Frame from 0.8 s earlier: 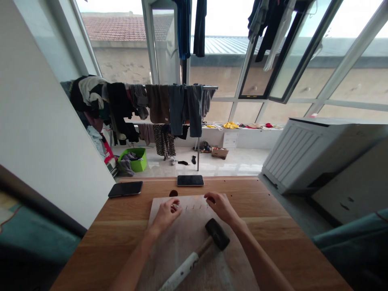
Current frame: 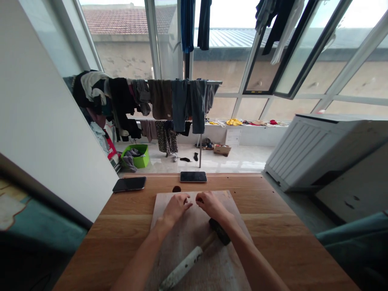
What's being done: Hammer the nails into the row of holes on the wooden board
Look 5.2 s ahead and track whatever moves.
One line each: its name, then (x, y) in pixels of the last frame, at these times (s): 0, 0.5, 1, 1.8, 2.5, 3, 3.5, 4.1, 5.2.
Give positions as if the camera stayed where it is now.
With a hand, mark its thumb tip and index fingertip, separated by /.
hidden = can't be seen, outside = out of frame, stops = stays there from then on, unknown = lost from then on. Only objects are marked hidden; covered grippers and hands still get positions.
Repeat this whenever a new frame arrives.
square wooden board: (198, 242) (198, 242) (198, 244) (260, 239) (168, 241) (139, 243) (192, 247) (195, 244) (195, 244)
left hand: (191, 203)/(192, 203) (187, 220)/(189, 211) (159, 258)/(159, 243) (233, 276)/(238, 251) (112, 265)/(112, 252) (82, 279)/(80, 267) (150, 282)/(147, 263) (175, 224)/(175, 209) (188, 231)/(190, 214)
right hand: (198, 202)/(194, 206) (197, 209)/(191, 206) (248, 251)/(241, 237) (315, 244)/(314, 237) (225, 257)/(221, 241) (194, 269)/(187, 249) (249, 263)/(246, 253) (195, 263)/(189, 248) unknown

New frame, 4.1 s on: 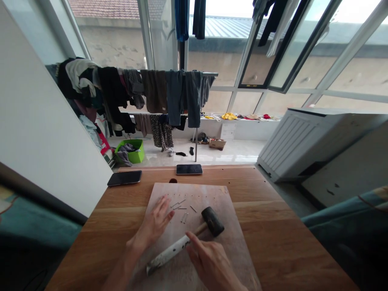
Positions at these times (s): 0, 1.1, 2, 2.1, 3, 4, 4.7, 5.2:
black rubber mallet with white grip: (197, 232) hidden (231, 227) (231, 226) (235, 222) stops
small steel nail: hidden hidden (215, 192) (216, 192) (217, 196) (224, 192) stops
left hand: (173, 214)/(173, 200) (185, 220)/(188, 204) (213, 193)/(215, 192) (216, 193)/(218, 192) (215, 196)/(218, 195) (202, 197)/(205, 194) (207, 205)/(211, 203) (206, 196)/(208, 195)

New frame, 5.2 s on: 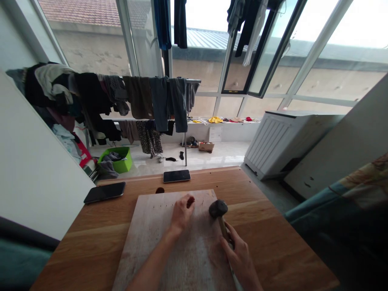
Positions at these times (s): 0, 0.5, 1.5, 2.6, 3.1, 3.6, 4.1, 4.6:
black rubber mallet with white grip: (224, 230) (212, 215) (222, 237) (222, 239) (222, 238) (210, 222) (206, 225) (208, 235)
small steel nail: hidden hidden (178, 213) (186, 203) stops
left hand: (194, 203)/(196, 203) (193, 203)/(195, 199) (180, 212)/(181, 212) (185, 203)/(188, 207) (185, 205)/(187, 202) (185, 205)/(187, 205) (171, 216)/(173, 214) (171, 221)/(175, 223)
right hand: (220, 235)/(220, 221) (210, 219)/(210, 206) (221, 247)/(222, 232) (220, 247)/(221, 232) (221, 248)/(221, 232) (207, 226)/(207, 213) (204, 232)/(204, 217) (207, 243)/(205, 227)

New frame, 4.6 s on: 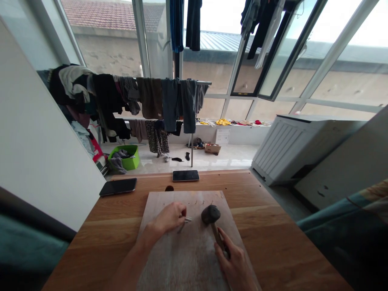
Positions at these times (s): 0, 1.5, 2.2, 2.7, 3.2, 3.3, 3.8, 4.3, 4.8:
black rubber mallet with white grip: (218, 235) (217, 234) (207, 218) (210, 229) (211, 233) (212, 232) (212, 232) (212, 232) (198, 217)
small steel nail: (185, 217) (190, 201) stops
small steel nail: hidden hidden hidden hidden (187, 219) (187, 215) (179, 203) (182, 202) (182, 203)
left hand: (181, 219)/(185, 221) (188, 202)/(192, 205) (188, 203)/(190, 197) (189, 205)/(190, 195) (185, 221)/(188, 222) (184, 217)/(187, 217) (177, 204)/(180, 206) (182, 203)/(185, 199) (181, 203)/(184, 196)
right hand: (217, 243)/(215, 228) (217, 243)/(215, 228) (205, 221)/(204, 209) (208, 234)/(207, 221) (210, 240)/(209, 226) (210, 240)/(209, 225) (210, 240)/(209, 226) (210, 240)/(209, 226) (195, 220)/(195, 208)

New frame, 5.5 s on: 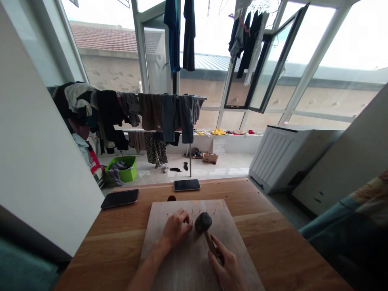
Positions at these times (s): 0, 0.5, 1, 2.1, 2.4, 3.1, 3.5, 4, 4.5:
black rubber mallet with white grip: (210, 242) (211, 244) (211, 242) (211, 242) (211, 242) (197, 227) (209, 243) stops
small steel nail: hidden hidden (189, 232) (180, 212) stops
small steel nail: hidden hidden hidden hidden hidden hidden (186, 238) (177, 234) (173, 213)
left hand: (190, 220)/(188, 225) (189, 231)/(190, 230) (188, 236)/(190, 235) (178, 214)/(181, 217) (179, 213)/(182, 215) (177, 215)/(177, 211) (184, 238)/(184, 238) (174, 234)/(177, 235) (169, 215)/(173, 217)
right hand: (210, 251)/(209, 236) (209, 251)/(208, 237) (210, 248)/(209, 237) (210, 249)/(209, 237) (210, 249)/(209, 238) (195, 235)/(196, 221) (209, 252)/(207, 236) stops

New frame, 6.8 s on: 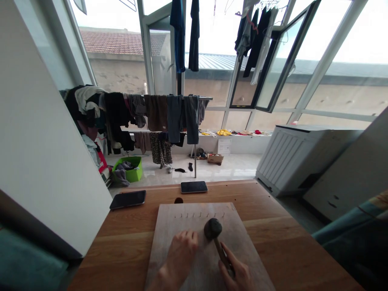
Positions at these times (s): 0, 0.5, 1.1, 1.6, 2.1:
black rubber mallet with white grip: (220, 250) (219, 249) (206, 237) (184, 227) (232, 260)
small steel nail: (195, 240) (173, 215) stops
left hand: (189, 241)/(197, 243) (168, 218)/(173, 222) (174, 216)/(176, 211) (176, 217)/(177, 212) (177, 216)/(175, 207)
right hand: (220, 261)/(217, 243) (219, 260)/(217, 243) (205, 244)/(203, 230) (183, 233)/(181, 219) (230, 257)/(223, 266)

